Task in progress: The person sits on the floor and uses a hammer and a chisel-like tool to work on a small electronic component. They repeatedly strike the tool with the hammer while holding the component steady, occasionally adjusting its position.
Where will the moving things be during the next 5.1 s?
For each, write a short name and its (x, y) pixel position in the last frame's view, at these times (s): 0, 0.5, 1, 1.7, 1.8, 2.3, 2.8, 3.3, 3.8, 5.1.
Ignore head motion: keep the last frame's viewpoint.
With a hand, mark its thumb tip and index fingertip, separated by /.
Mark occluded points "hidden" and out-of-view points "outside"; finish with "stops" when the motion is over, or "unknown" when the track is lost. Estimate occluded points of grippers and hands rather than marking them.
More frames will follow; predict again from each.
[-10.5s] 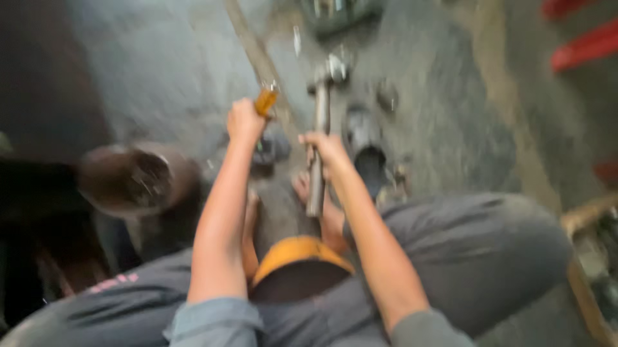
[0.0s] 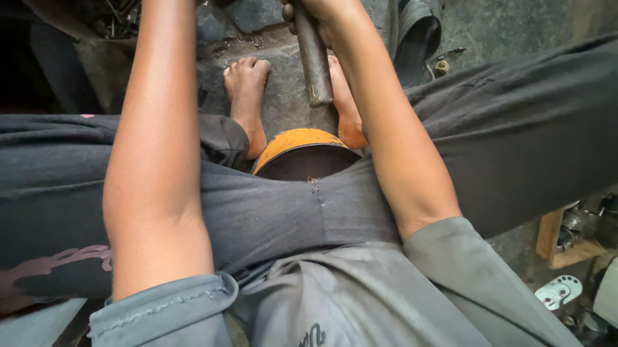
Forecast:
metal hammer: (307, 29) (308, 23) outside outside outside outside outside outside outside outside
right hand: outside outside outside outside outside outside outside outside outside (280, 1)/outside

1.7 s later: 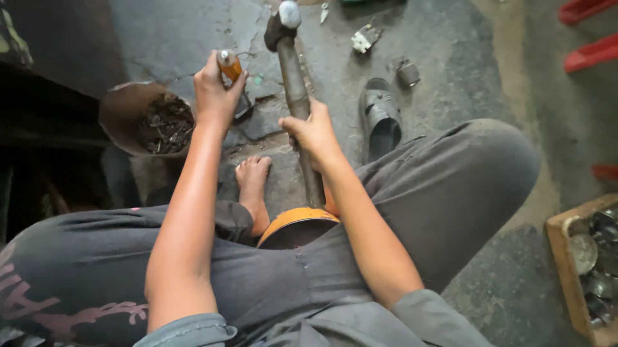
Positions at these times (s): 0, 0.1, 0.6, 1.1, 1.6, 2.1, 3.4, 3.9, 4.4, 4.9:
metal hammer: (298, 101) (295, 100) (286, 106) (289, 105) (293, 106) (298, 105) (294, 107) (303, 88) (294, 98) (303, 96)
orange-handled screwdriver: (232, 75) (227, 72) (232, 72) (234, 71) (242, 72) (233, 71) (245, 73) (240, 74) (233, 86) (238, 88)
left hand: (246, 72)/(226, 64) (244, 71)/(224, 64) (248, 72)/(228, 62) (249, 70)/(230, 57) (256, 72)/(236, 57) (247, 72)/(231, 59) (257, 75)/(240, 60) (255, 76)/(241, 63) (245, 83)/(232, 76) (247, 75)/(234, 67)
right hand: (280, 121)/(289, 111) (280, 117)/(289, 105) (267, 122)/(279, 111) (274, 121)/(286, 106) (272, 118)/(287, 116) (278, 118)/(293, 115) (277, 125)/(289, 116) (277, 110)/(296, 99) (291, 132)/(302, 115) (283, 111)/(296, 95)

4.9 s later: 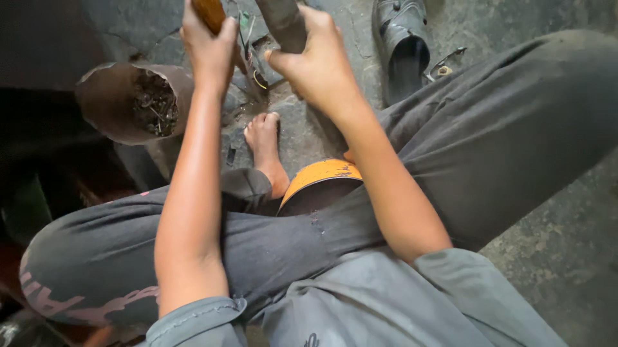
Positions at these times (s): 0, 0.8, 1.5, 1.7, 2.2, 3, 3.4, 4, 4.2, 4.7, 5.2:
metal hammer: (290, 29) (317, 37) (289, 14) (278, 9) (315, 65) (334, 77) (342, 82) (343, 81) (341, 80) (338, 81) (336, 81)
orange-handled screwdriver: (222, 34) (220, 63) (183, 31) outside (197, 6) (223, 4) outside outside outside stops
left hand: (227, 16)/(211, 9) (236, 35)/(219, 29) outside outside outside outside outside outside outside stops
right hand: (270, 54)/(282, 30) (289, 35)/(306, 31) (265, 30)/(281, 29) (257, 26)/(270, 27) (303, 71)/(312, 67) (312, 77)/(316, 79) (324, 85)/(332, 85) (324, 85)/(332, 80) (323, 85)/(330, 74) (321, 85)/(327, 73) (319, 85)/(326, 77)

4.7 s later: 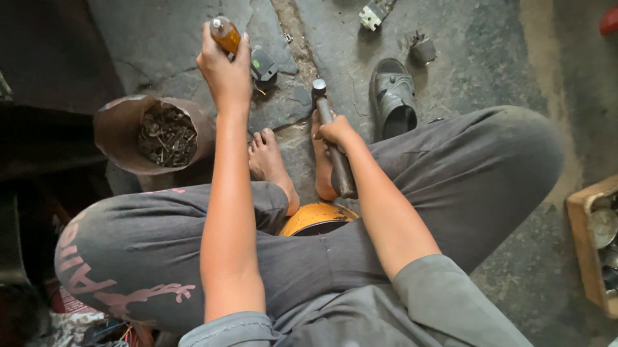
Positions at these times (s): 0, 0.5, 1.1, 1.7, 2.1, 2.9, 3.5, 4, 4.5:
metal hammer: (330, 133) (328, 133) (327, 134) (327, 132) (328, 133) (327, 137) (312, 110) (320, 82) (306, 88)
orange-handled screwdriver: (235, 50) (234, 49) (238, 47) (239, 48) (235, 42) (247, 52) (248, 47) (240, 53) (251, 60)
left hand: (244, 34)/(224, 29) (245, 33)/(226, 30) (248, 36)/(227, 24) (249, 36)/(224, 23) (245, 33)/(219, 17) (261, 45)/(248, 34) (260, 41)/(247, 29) (253, 42)/(242, 38) (264, 56)/(252, 53)
right hand: (315, 135)/(320, 125) (313, 135)/(319, 129) (311, 135)/(318, 135) (312, 135)/(319, 133) (312, 134)/(320, 133) (310, 140)/(317, 123) (300, 117)/(305, 121) (303, 103)/(311, 85) (293, 118)/(303, 107)

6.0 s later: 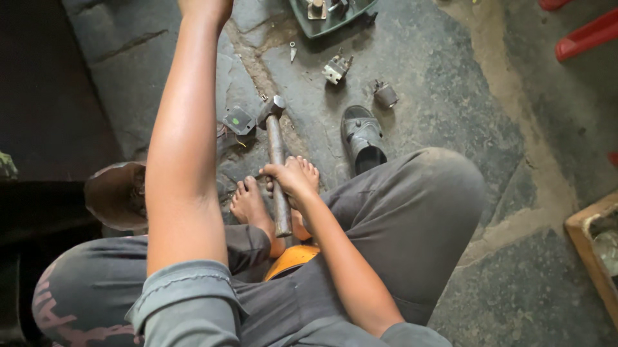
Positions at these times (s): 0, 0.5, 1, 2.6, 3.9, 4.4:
metal hammer: (277, 162) (277, 164) (278, 165) (215, 191) hidden hidden
right hand: (262, 169)/(269, 172) (263, 170)/(275, 170) (265, 169)/(274, 171) (319, 111)/(335, 53) outside/(612, 282) outside

